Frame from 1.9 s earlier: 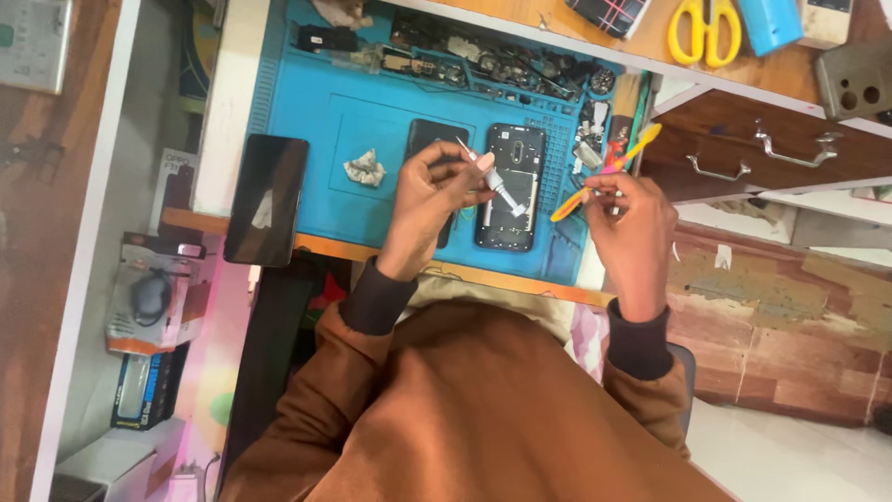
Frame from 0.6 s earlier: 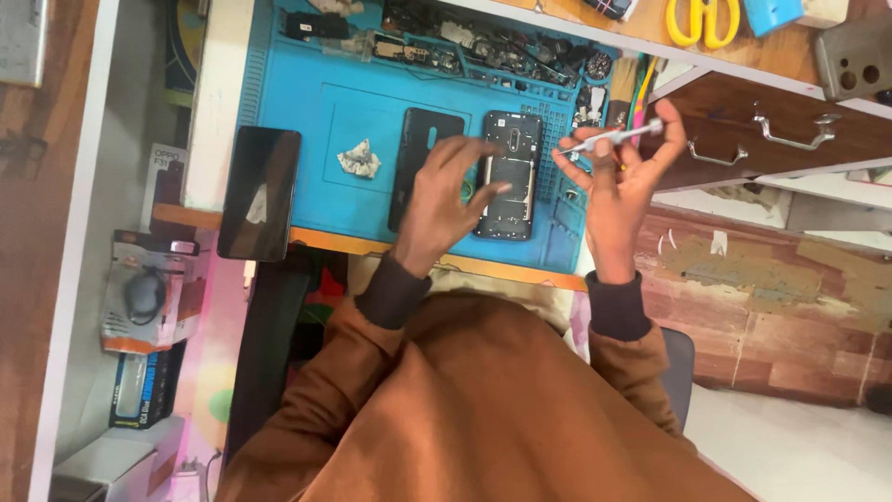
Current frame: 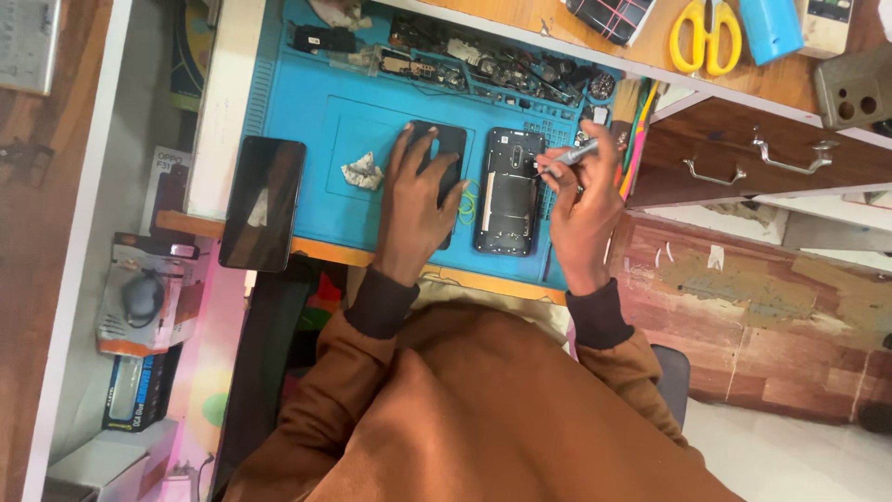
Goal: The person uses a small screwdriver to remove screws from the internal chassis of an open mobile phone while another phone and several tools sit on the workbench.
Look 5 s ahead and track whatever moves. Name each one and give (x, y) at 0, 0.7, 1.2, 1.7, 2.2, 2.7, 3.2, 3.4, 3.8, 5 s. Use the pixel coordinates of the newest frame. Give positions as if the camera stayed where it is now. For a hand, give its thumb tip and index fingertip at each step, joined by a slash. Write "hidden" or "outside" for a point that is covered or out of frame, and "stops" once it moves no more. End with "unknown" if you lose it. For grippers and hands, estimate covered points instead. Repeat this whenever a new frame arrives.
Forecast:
small silver screwdriver: (574, 155) (557, 160) (560, 172) (555, 176) (554, 181) (540, 192) (547, 186) (557, 185) (561, 178) (560, 159)
left hand: (462, 186)/(452, 157) (478, 195)/(476, 187) (491, 262)/(471, 281) (503, 271)/(479, 282) (495, 294)/(478, 302) (489, 294)/(471, 309) (486, 297)/(463, 292) (482, 314)/(459, 290) (481, 315)/(453, 300) (493, 181)/(488, 175)
right hand: (561, 159)/(588, 122) (587, 169)/(570, 128) (602, 192)/(576, 138) (556, 180)/(560, 148) (549, 185)/(562, 142) (530, 207)/(542, 170) (540, 197)/(554, 160) (544, 195)/(566, 154) (546, 192)/(570, 150) (575, 170)/(565, 128)

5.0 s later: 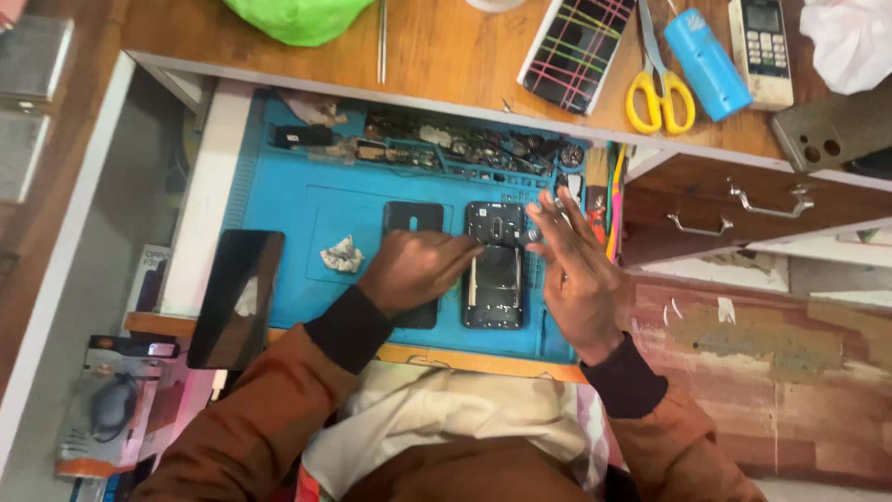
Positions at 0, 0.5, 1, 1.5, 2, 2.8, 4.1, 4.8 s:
small silver screwdriver: (534, 233) (534, 230) (532, 226) (518, 213) (485, 220) (495, 227) (476, 230) (484, 221)
left hand: (474, 258)/(468, 252) (471, 259)/(462, 253) (492, 271)/(479, 255) (410, 281)/(399, 280) (446, 265)/(433, 256) (469, 273)/(468, 240) (416, 267)/(412, 257) (455, 266)/(448, 251)
right hand: (552, 241)/(533, 205) (534, 233)/(536, 195) (528, 236)/(562, 180) (509, 222)/(538, 171) (516, 241)/(471, 220) (528, 230)/(497, 193) (516, 224)/(468, 201) (477, 230)/(481, 184)

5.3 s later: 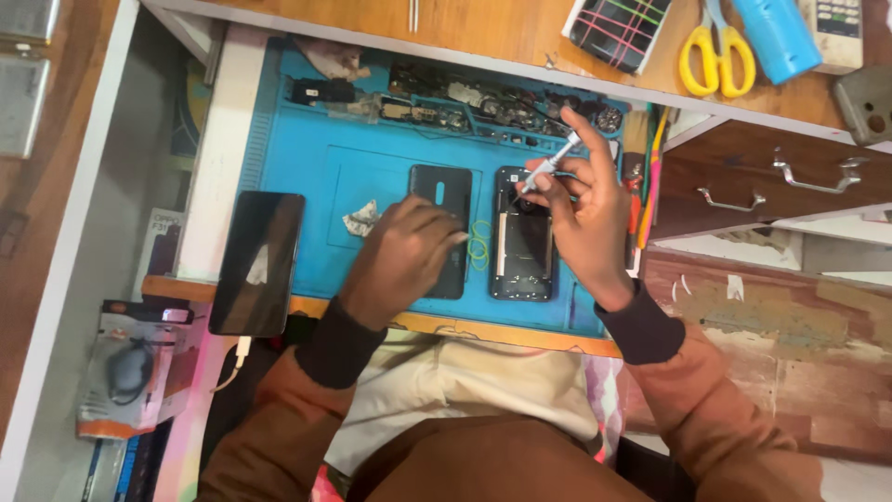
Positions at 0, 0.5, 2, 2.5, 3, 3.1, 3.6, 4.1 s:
small silver screwdriver: (549, 165) (548, 168) (525, 169) (527, 165) (538, 154) stops
left hand: (448, 241)/(455, 230) (478, 241)/(475, 225) (443, 234)/(434, 227) (458, 237)/(452, 227) (467, 224)/(459, 212) stops
right hand: (539, 174)/(569, 111) (537, 178)/(568, 116) (521, 179)/(518, 137) (513, 178)/(527, 122) (528, 165)/(565, 102) (526, 168)/(553, 106) (535, 165)/(559, 105) (533, 164)/(557, 106)

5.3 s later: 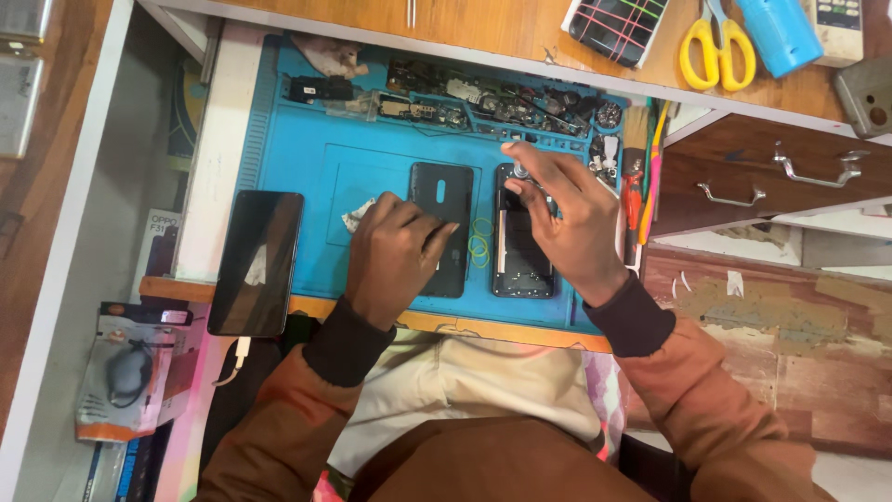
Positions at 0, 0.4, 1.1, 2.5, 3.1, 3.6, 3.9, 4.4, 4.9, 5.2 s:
small silver screwdriver: (519, 169) (530, 164) (523, 175) (549, 134) (527, 146) (524, 147) (534, 145) (551, 141) (540, 142) (532, 148)
left hand: (449, 226)/(437, 226) (451, 224)/(439, 225) (453, 226)/(440, 228) (434, 234)/(435, 218) (440, 232)/(439, 219) (440, 228)/(438, 220) (440, 229)/(440, 218) (456, 229)/(452, 208) (458, 229)/(458, 217) (457, 229)/(457, 217)
right hand: (513, 176)/(508, 141) (561, 177)/(525, 131) (519, 187)/(519, 146) (538, 143)/(570, 83) (510, 156)/(522, 114) (539, 151)/(525, 104) (524, 154)/(538, 111) (546, 150)/(580, 100) (537, 150)/(546, 99) (534, 150)/(532, 106)

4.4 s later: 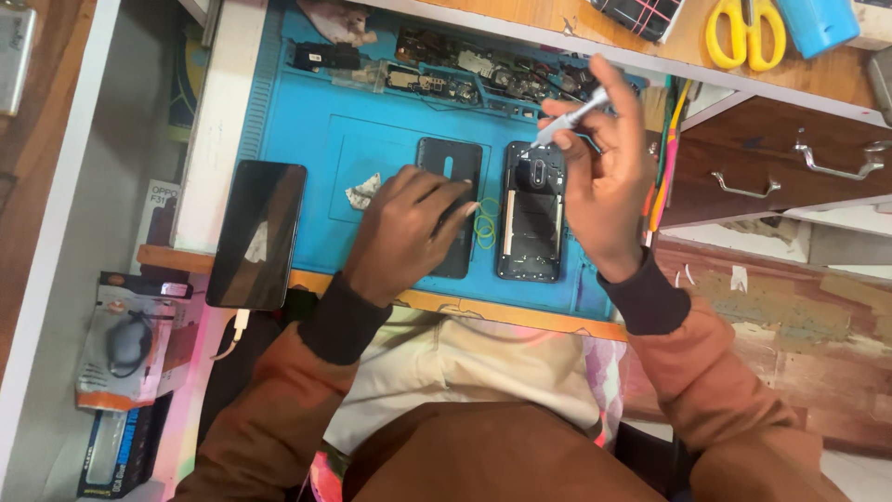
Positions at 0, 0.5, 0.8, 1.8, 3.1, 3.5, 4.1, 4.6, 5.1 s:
small silver screwdriver: (569, 120) (557, 122) (548, 127) (550, 126) (556, 110) (544, 113) (529, 112) (534, 112) (534, 118)
left hand: (465, 210)/(462, 188) (466, 210)/(467, 198) (466, 210)/(466, 198) (466, 211)/(465, 200) (455, 206)/(445, 203) (454, 197)/(440, 199) (443, 187)/(431, 192) (445, 194)/(434, 196) (447, 197)/(436, 198)
right hand: (562, 130)/(603, 76) (553, 130)/(566, 74) (550, 130)/(551, 82) (549, 131)/(559, 86) (549, 122)/(581, 68) (538, 122)/(549, 69) (511, 121)/(520, 84) (532, 118)/(536, 77) (567, 128)/(539, 80)

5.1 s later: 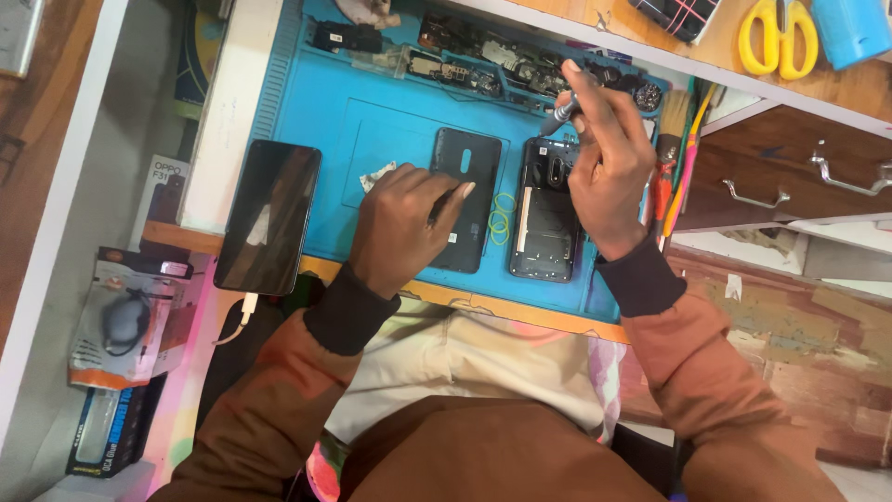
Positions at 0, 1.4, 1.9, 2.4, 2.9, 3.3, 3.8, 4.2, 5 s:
small silver screwdriver: (562, 113) (570, 111) (572, 110) (599, 102) (615, 95) (599, 102) (591, 108) stops
right hand: (594, 125)/(572, 74) (587, 122)/(577, 73) (561, 121)/(577, 72) (579, 119)/(642, 57) (594, 107)/(656, 47) (591, 110)/(625, 56) (569, 122)/(595, 75) (592, 107)/(601, 69) (577, 116)/(593, 65)

